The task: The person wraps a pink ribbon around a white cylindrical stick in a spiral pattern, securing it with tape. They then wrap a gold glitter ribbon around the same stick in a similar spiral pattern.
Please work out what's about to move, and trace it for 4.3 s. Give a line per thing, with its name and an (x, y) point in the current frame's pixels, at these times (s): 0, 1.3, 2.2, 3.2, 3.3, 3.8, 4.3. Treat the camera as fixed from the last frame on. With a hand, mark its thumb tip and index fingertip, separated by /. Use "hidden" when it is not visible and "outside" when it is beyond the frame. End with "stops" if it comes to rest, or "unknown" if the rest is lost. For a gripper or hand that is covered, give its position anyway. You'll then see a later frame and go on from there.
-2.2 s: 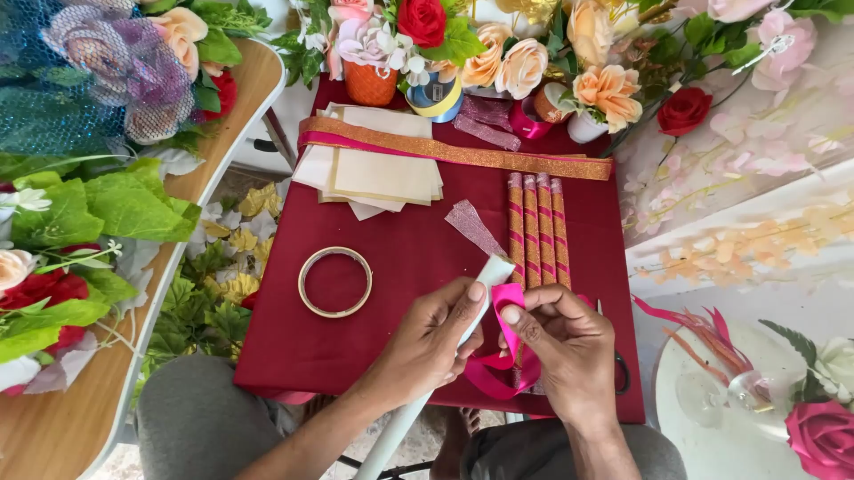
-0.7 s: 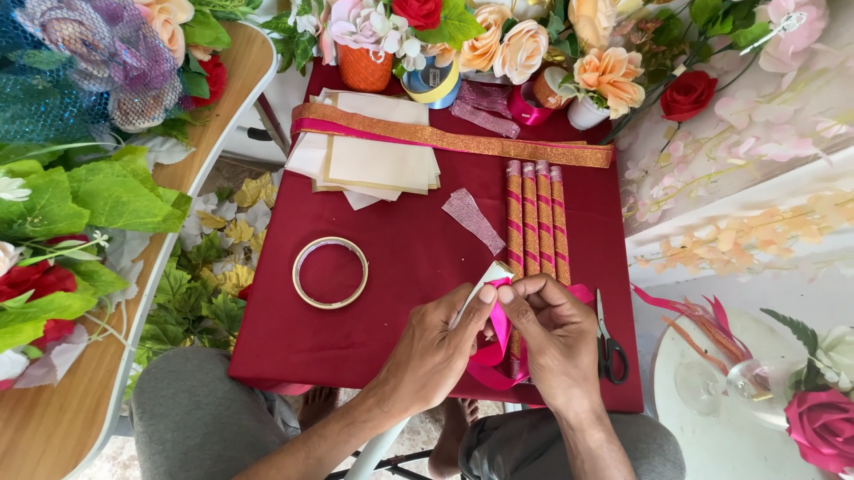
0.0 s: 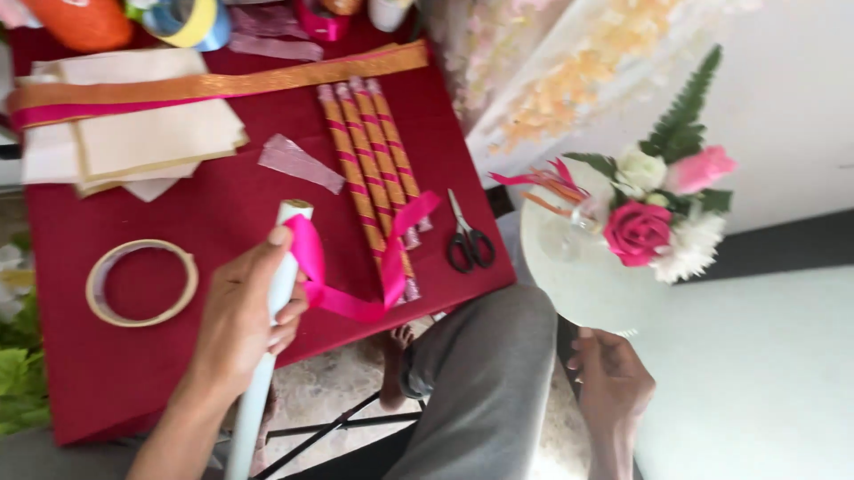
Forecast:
white cylindrical stick: (266, 347) (276, 353) (293, 287) (289, 290) (291, 289) (307, 293) (313, 291)
pink satin ribbon: (363, 309) (368, 315) (333, 320) (325, 319) (327, 319) (346, 301) (360, 291)
left hand: (287, 240)/(300, 290) (303, 250)/(308, 299) (312, 264)/(335, 313) (309, 263)/(347, 302) (311, 263)/(348, 299) (334, 269)/(332, 313) (337, 269)/(337, 310)
right hand: (586, 333)/(579, 340) (637, 343)/(635, 344) (349, 255)/(330, 233) (329, 268)/(320, 248) (327, 267)/(323, 251) (348, 257)/(323, 232) (356, 241)/(347, 249)

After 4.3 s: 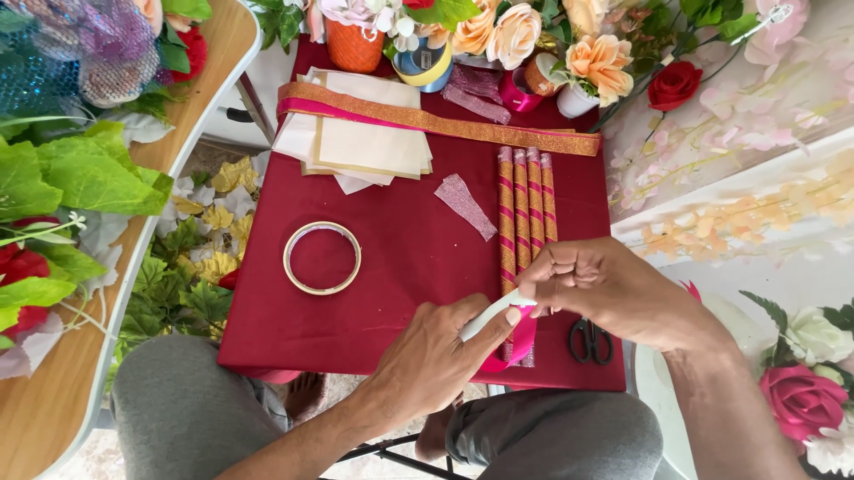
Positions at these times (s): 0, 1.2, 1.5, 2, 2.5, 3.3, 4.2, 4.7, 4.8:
white cylindrical stick: (478, 324) (424, 349) (428, 353) (444, 356) (443, 347) (447, 339) (459, 341) (447, 334) (447, 334)
pink satin ribbon: (518, 341) (495, 335) (501, 341) (514, 354) (511, 349) (521, 348) (524, 347) (514, 346) (514, 344)
left hand: (513, 315)/(489, 349) (461, 237)/(448, 313) (463, 243)/(449, 319) (480, 250)/(473, 335) (483, 262)/(464, 329) (475, 249)/(456, 317) (496, 265)/(483, 336) (474, 247)/(454, 315) (474, 246)/(455, 314)
right hand: (527, 294)/(512, 297) (474, 279)/(472, 294) (478, 286)/(478, 298) (488, 289)/(471, 287) (494, 285)/(485, 280) (494, 287)/(497, 307) (502, 284)/(493, 286) (492, 292)/(485, 294) (493, 292)/(490, 301)

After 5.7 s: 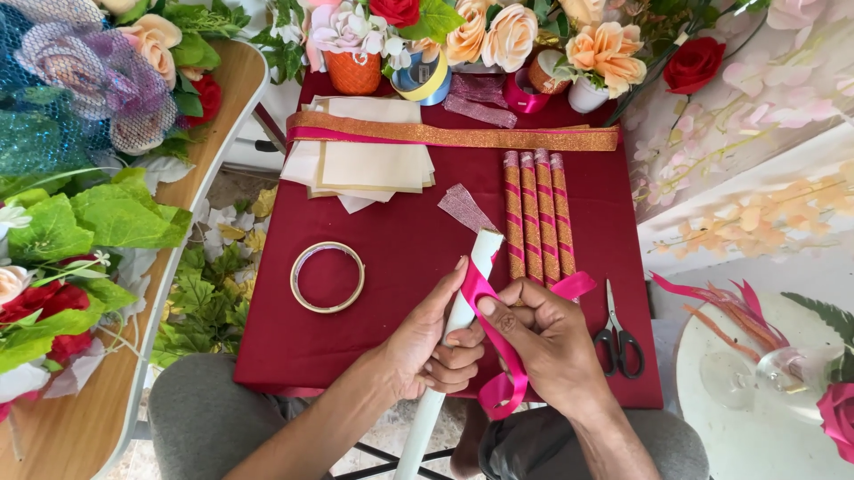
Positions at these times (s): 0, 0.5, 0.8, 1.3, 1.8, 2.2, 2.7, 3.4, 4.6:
pink satin ribbon: (511, 360) (513, 361) (517, 363) (524, 362) (516, 352) (517, 352) (517, 351) (519, 351) (511, 337)
left hand: (461, 259)/(447, 340) (462, 269)/(444, 344) (466, 271)/(446, 349) (485, 282)/(465, 349) (468, 261)/(453, 332) (467, 264)/(455, 336) (468, 258)/(454, 331) (470, 268)/(453, 340) (466, 262)/(454, 332)
right hand: (484, 307)/(489, 328) (482, 313)/(489, 327) (484, 317)/(471, 316) (496, 304)/(490, 308) (490, 306)/(483, 312) (490, 306)/(491, 321) (492, 305)/(493, 320) (492, 309)/(490, 293) (492, 303)/(486, 316)

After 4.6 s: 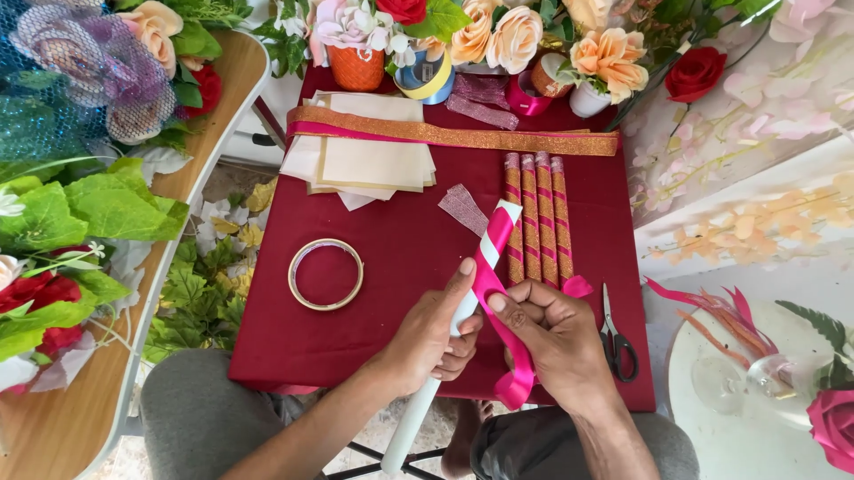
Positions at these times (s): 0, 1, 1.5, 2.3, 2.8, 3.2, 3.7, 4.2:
white cylindrical stick: (451, 337) (458, 345) (475, 334) (461, 328) (464, 331) (465, 332) (479, 318) (472, 316)
pink satin ribbon: (511, 337) (511, 343) (521, 336) (507, 331) (507, 332) (505, 330) (511, 320) (505, 314)
left hand: (468, 261)/(454, 331) (475, 272)/(457, 344) (495, 291)/(477, 348) (473, 270)/(460, 336) (479, 269)/(463, 337) (479, 272)/(465, 338) (489, 280)/(484, 345) (480, 271)/(469, 333)
right hand: (493, 303)/(486, 315) (494, 314)/(477, 297) (506, 301)/(497, 299) (496, 305)/(490, 319) (496, 306)/(500, 322) (497, 306)/(499, 295) stops

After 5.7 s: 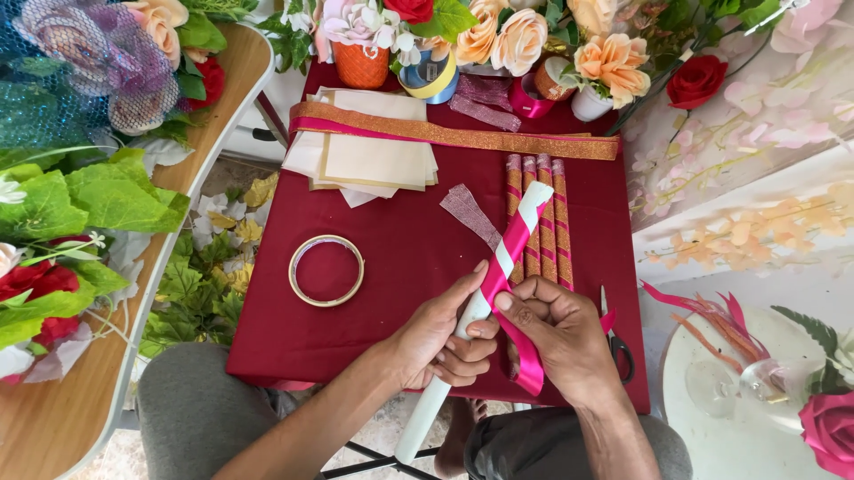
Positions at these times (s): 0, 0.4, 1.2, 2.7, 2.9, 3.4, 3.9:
white cylindrical stick: (472, 320) (476, 327) (474, 305) (493, 304) (491, 305) (480, 297) (485, 304)
pink satin ribbon: (503, 319) (505, 322) (499, 307) (506, 308) (506, 309) (497, 291) (497, 296)
left hand: (481, 263)/(467, 330) (487, 268)/(467, 337) (480, 260)/(464, 326) (494, 275)/(491, 344) (497, 283)/(475, 341) (481, 261)/(467, 326) (482, 269)/(469, 333)
right hand: (500, 303)/(500, 312) (502, 309)/(489, 304) (498, 299)/(489, 303) (508, 302)/(494, 289) (506, 300)/(496, 290) (500, 303)/(491, 304) (500, 309)/(502, 319)

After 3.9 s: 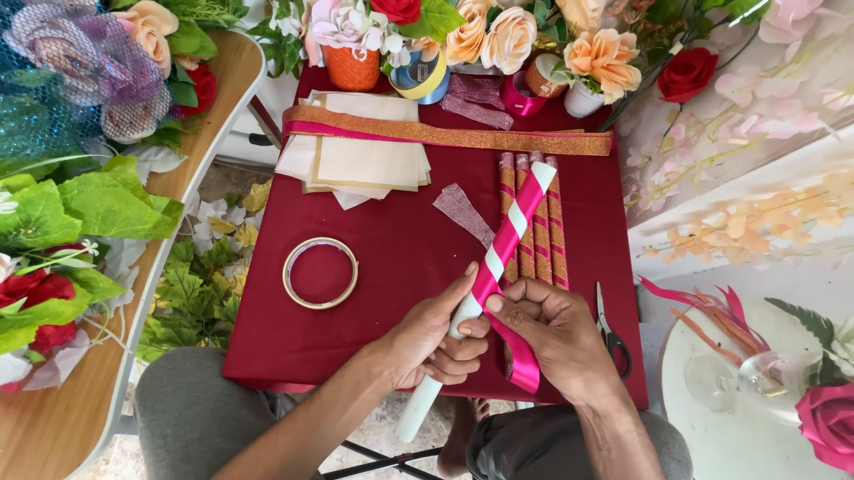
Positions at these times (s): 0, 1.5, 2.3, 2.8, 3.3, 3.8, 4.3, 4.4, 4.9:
white cylindrical stick: (475, 301) (473, 283) (476, 284) (480, 284) (480, 286) (486, 291) (498, 279) (496, 277) (487, 266)
pink satin ribbon: (487, 293) (487, 279) (485, 283) (487, 284) (486, 285) (490, 292) (502, 276) (500, 275) (492, 268)
left hand: (472, 266)/(460, 330) (470, 261)/(460, 325) (469, 260)/(459, 327) (473, 264)/(460, 329) (471, 264)/(459, 330) (476, 268)/(459, 340) (489, 287)/(476, 341) (486, 286)/(473, 340) (471, 269)/(462, 331)
right hand: (491, 306)/(493, 316) (494, 299)/(486, 311) (490, 300)/(482, 316) (491, 302)/(488, 319) (491, 301)/(489, 316) (493, 309)/(477, 300) (501, 299)/(492, 287) (500, 299)/(496, 288) (502, 300)/(496, 315)

